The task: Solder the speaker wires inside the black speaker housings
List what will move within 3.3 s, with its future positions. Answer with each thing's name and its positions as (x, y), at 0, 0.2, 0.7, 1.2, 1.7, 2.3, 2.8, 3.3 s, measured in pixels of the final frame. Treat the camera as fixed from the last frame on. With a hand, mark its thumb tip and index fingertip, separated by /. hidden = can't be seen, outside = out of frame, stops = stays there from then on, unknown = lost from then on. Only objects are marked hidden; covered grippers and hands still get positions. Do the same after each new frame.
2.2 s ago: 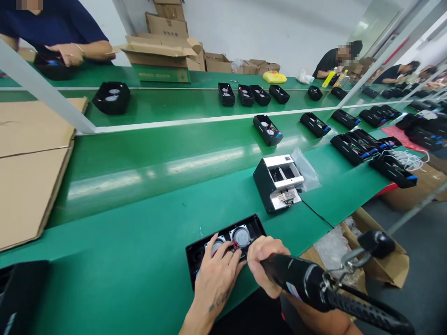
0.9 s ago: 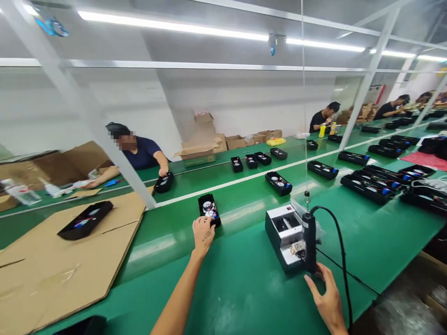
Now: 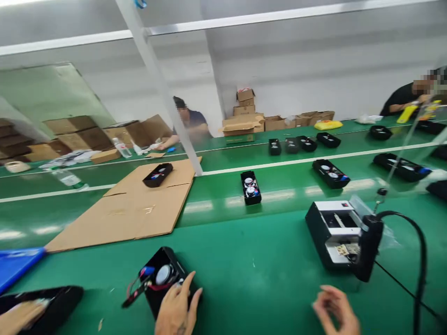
black speaker housing: (166, 284) (220, 284) (281, 288) (284, 278) (284, 279) (283, 281) (284, 277) (285, 273)
left hand: (195, 289)/(195, 272) (249, 292)/(256, 270) (233, 297)/(236, 289) (258, 297)/(254, 301) (256, 290)/(263, 295) (273, 312)/(274, 296) (277, 310)/(278, 297) (275, 291)/(265, 286)
right hand: (315, 303)/(321, 291) (260, 316)/(265, 283) (314, 307)/(298, 259) (285, 326)/(277, 321) (286, 291)/(278, 295) (284, 307)/(275, 311) (287, 307)/(278, 305) (279, 292)/(271, 278)

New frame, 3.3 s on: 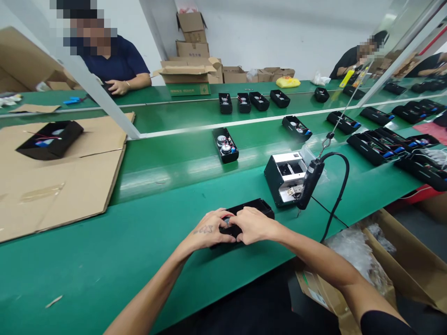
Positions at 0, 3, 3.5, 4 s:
black corded electric screwdriver: (310, 183) hidden (345, 186) hidden
left hand: (234, 239)/(225, 238) (238, 240)/(245, 233) (237, 242)/(234, 246) (249, 243)/(250, 229)

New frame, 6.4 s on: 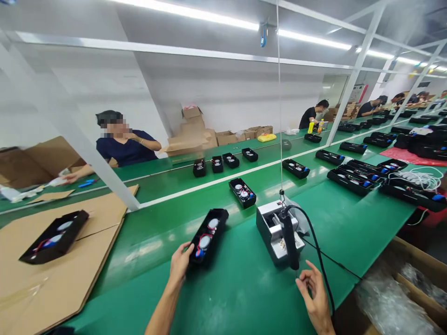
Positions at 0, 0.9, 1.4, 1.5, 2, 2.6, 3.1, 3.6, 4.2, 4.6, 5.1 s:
black speaker housing: (207, 238) (212, 213) stops
black speaker housing: outside outside outside outside (238, 316) (238, 311) (237, 318) (243, 319) (244, 320) (243, 294) (240, 295)
right hand: (300, 280)/(306, 266) (288, 289)/(291, 296) outside/(234, 308) outside/(234, 307) (275, 311)/(264, 273) outside (254, 297)/(250, 301) outside outside (241, 315)/(232, 307) (233, 320)/(227, 299)

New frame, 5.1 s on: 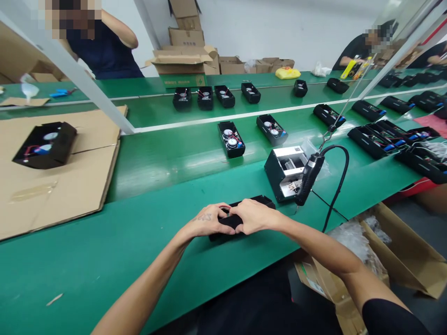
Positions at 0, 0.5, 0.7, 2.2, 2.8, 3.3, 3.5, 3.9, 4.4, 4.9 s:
black corded electric screwdriver: (309, 179) (309, 179) (309, 179) (284, 210) (264, 215) (259, 220) (329, 186) (333, 167) (361, 164) (343, 160)
black speaker housing: (242, 217) (241, 217) (244, 228) (245, 214) (244, 211) (246, 210) (245, 218) (244, 215) stops
left hand: (234, 232)/(224, 229) (234, 234)/(227, 231) (234, 244)/(232, 243) (244, 230)/(242, 228) (240, 228)/(246, 222) (239, 228)/(246, 221) (236, 233)/(235, 234) (246, 233)/(248, 224) (252, 228)/(254, 222) (253, 227)/(255, 220)
right hand: (237, 232)/(231, 219) (237, 233)/(231, 227) (281, 198)/(285, 185) (251, 215)/(253, 207) (233, 224)/(241, 215) (230, 231)/(237, 222) (293, 185)/(302, 178) (305, 170)/(313, 169) (328, 161)/(335, 162) (314, 159)/(319, 160)

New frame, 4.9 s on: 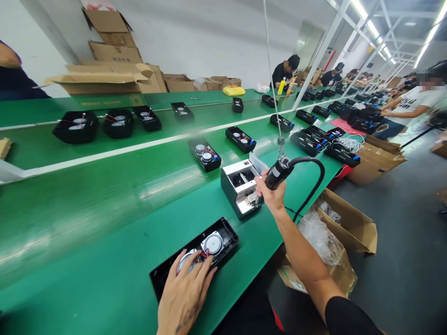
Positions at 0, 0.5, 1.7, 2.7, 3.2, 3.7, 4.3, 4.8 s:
black corded electric screwdriver: (277, 174) (269, 216) (240, 259) (256, 197) stops
black speaker housing: (195, 259) (183, 263) (175, 262) (140, 192) (112, 186) stops
black speaker housing: hidden outside outside outside outside outside (188, 284) (202, 272)
left hand: (210, 267)/(213, 256) (211, 266)/(214, 258) (209, 268)/(216, 261) (164, 207)/(162, 208) outside outside outside (176, 304)/(180, 299)
right hand: (255, 177)/(261, 176) (243, 223)/(249, 215) (201, 267)/(211, 258) (252, 228)/(259, 215) unknown

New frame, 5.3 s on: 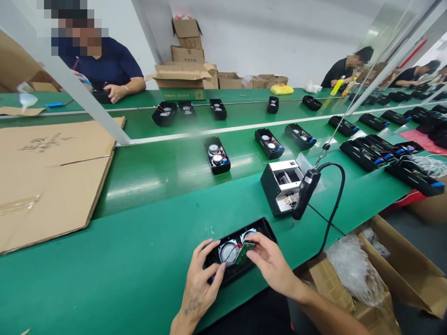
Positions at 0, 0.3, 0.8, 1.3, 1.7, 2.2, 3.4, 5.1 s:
black corded electric screwdriver: (305, 194) (305, 194) (305, 194) (305, 194) (305, 194) (305, 194) (354, 185) (270, 263)
black speaker housing: (239, 250) (238, 249) (240, 249) (240, 250) (238, 235) (239, 236) (244, 239) (247, 238)
left hand: (218, 263)/(222, 271) (214, 261)/(220, 258) (232, 276)/(232, 266) (234, 275)/(237, 263) (231, 251)/(221, 251) (233, 252)/(225, 253) (240, 260)/(237, 256) (244, 257)/(250, 242)
right hand: (247, 250)/(243, 243) (235, 265)/(229, 271) (247, 266)/(236, 275) (252, 273)/(241, 276) (237, 249)/(224, 237) (233, 249)/(226, 241) (320, 180)/(328, 181) (233, 265)/(242, 256)

